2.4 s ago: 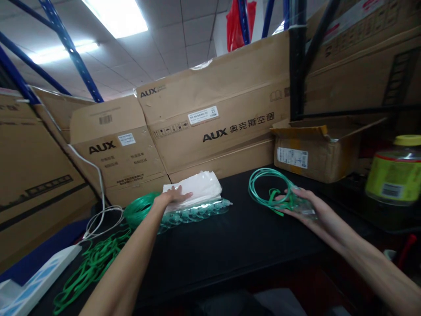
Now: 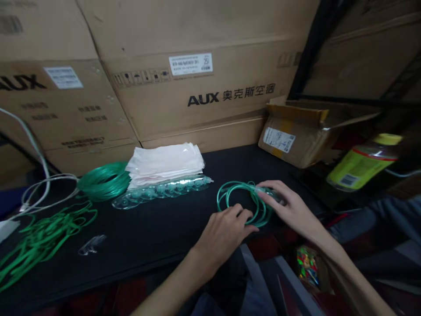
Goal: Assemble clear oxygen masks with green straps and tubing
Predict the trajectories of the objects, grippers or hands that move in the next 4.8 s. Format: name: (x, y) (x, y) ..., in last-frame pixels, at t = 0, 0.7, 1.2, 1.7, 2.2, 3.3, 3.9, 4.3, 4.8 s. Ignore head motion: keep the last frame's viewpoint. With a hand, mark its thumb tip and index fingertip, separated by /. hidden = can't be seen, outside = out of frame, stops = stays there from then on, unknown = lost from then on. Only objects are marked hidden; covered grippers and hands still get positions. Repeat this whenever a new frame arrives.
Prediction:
coiled green oxygen tubing: (242, 204) (227, 235) (228, 235) (226, 233) (227, 230) (221, 229) (225, 238) (223, 244) (217, 249)
clear oxygen mask: (271, 197) (237, 212) (238, 214) (238, 211) (236, 210) (317, 304) (265, 291) (262, 295) (259, 299)
green elastic strap: (246, 203) (230, 201) (234, 201) (230, 201) (230, 202) (279, 297) (249, 299) (248, 298) (243, 304)
left hand: (256, 232)/(250, 220) (225, 211)/(228, 209) (224, 210)/(228, 213) (221, 209)/(228, 211) (222, 208)/(227, 209) (204, 210)/(201, 201) (206, 223)/(204, 205) (208, 228)/(204, 223) (205, 230)/(204, 228)
right hand: (258, 192)/(255, 190) (230, 214)/(228, 211) (233, 217)/(228, 213) (230, 214)/(228, 214) (231, 213)/(229, 210) (292, 268)/(294, 267) (237, 251)/(245, 273) (236, 258)/(233, 264) (229, 260)/(232, 273)

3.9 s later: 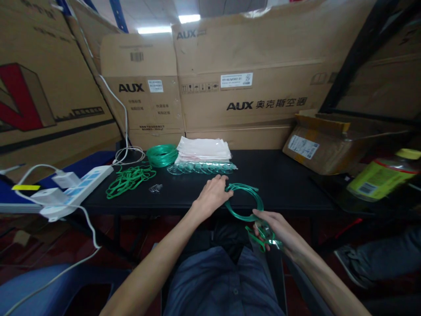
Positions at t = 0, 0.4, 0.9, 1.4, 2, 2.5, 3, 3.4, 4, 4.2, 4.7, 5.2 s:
coiled green oxygen tubing: (243, 202) (241, 205) (237, 207) (208, 167) (160, 148) hidden hidden hidden hidden hidden hidden hidden
clear oxygen mask: (268, 235) (266, 238) (263, 239) (262, 244) (260, 245) (237, 183) (226, 184) (226, 187) (230, 186) (232, 189) (231, 187) (236, 184)
green elastic strap: (255, 238) (255, 237) (251, 240) (249, 244) (249, 248) (226, 183) (226, 180) (218, 178) (223, 184) (221, 184) (216, 185) (212, 184)
left hand: (230, 191)/(229, 180) (231, 194)/(228, 191) (229, 194)/(228, 193) (196, 156)/(198, 158) (151, 147)/(146, 146) (165, 138)/(163, 135) (223, 181)/(224, 179) (219, 180)/(218, 181) (223, 184)/(221, 192) (218, 180)/(216, 188) (224, 187)/(223, 189) (210, 173)/(210, 180)
right hand: (251, 208)/(255, 225) (250, 212)/(246, 220) (245, 212)/(245, 224) (245, 215)/(237, 217) (243, 217)/(238, 231) (236, 163)/(228, 169) (230, 174)/(229, 173) (225, 177)/(222, 175) (223, 190)/(223, 186) (227, 188)/(228, 184) (223, 191)/(224, 184) (233, 182)/(234, 176)

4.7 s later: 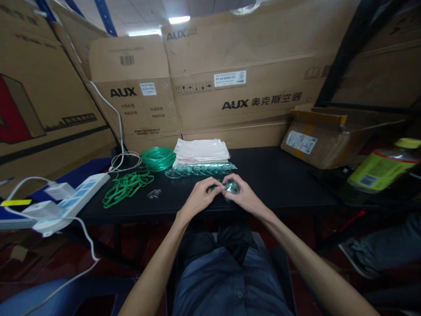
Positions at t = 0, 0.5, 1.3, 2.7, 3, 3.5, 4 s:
left hand: (224, 188)/(224, 191) (209, 175)/(209, 182) (222, 192)/(222, 196) (222, 188)/(221, 195) (218, 190)/(219, 195) (220, 188)/(219, 196) (221, 190)/(215, 200)
right hand: (223, 192)/(224, 185) (233, 183)/(233, 176) (226, 193)/(220, 176) (222, 191)/(220, 180) (223, 190)/(220, 179) (224, 190)/(220, 179) (226, 187)/(223, 176)

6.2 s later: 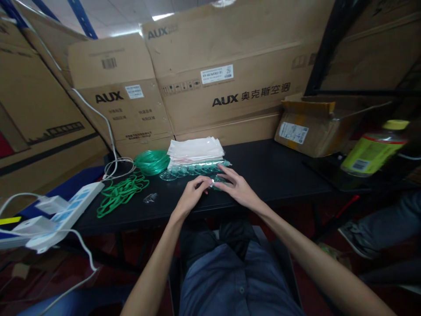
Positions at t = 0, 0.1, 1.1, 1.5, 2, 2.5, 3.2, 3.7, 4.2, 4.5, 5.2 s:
right hand: (216, 185)/(216, 165) (216, 188)/(214, 169) (218, 183)/(217, 179) (218, 182)/(217, 180) (217, 183)/(215, 178) stops

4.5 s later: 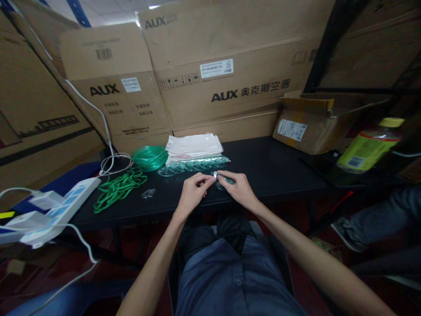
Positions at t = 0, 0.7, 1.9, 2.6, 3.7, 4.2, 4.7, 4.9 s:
clear oxygen mask: (222, 182) (222, 181) (223, 182) (221, 180) (211, 181) (211, 183) (215, 179) (233, 161)
metal nose clip: (215, 175) (215, 176) (214, 176) (210, 175) (197, 181) (152, 193) hidden hidden
left hand: (214, 179)/(215, 182) (215, 179)/(216, 182) (217, 182)/(217, 171) (212, 177)/(212, 169) (200, 186)/(200, 181) (159, 195)/(161, 187) (175, 192)/(180, 184) (200, 172)/(205, 166)
right hand: (218, 177)/(213, 174) (219, 178)/(212, 174) (219, 171)/(218, 175) (216, 181)/(211, 176) (213, 188)/(208, 181) (213, 188)/(208, 180) (216, 186)/(212, 175) (230, 165)/(228, 156)

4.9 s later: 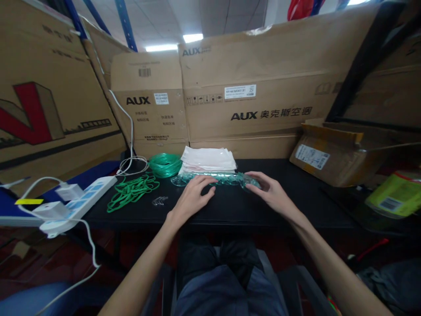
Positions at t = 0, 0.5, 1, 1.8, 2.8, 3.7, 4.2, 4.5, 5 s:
clear oxygen mask: (249, 182) (240, 176) (236, 178) hidden hidden hidden hidden hidden hidden
row of clear oxygen masks: (212, 179) (212, 179) (212, 179) (208, 175) (214, 181) (194, 181) (201, 181) stops
left hand: (214, 188)/(220, 182) (228, 179)/(234, 173) (228, 179)/(232, 172) (199, 172)/(202, 168) (211, 174)/(214, 168) (183, 178)/(184, 172) (183, 171)/(184, 167) (187, 182)/(181, 175) (182, 184)/(178, 173)
right hand: (246, 185)/(244, 175) (243, 176)/(237, 170) (239, 178)/(233, 173) (220, 180)/(218, 170) (219, 193)/(215, 184) (201, 188)/(198, 178) (213, 189)/(212, 176) (218, 186)/(218, 179) (216, 188)/(211, 183)

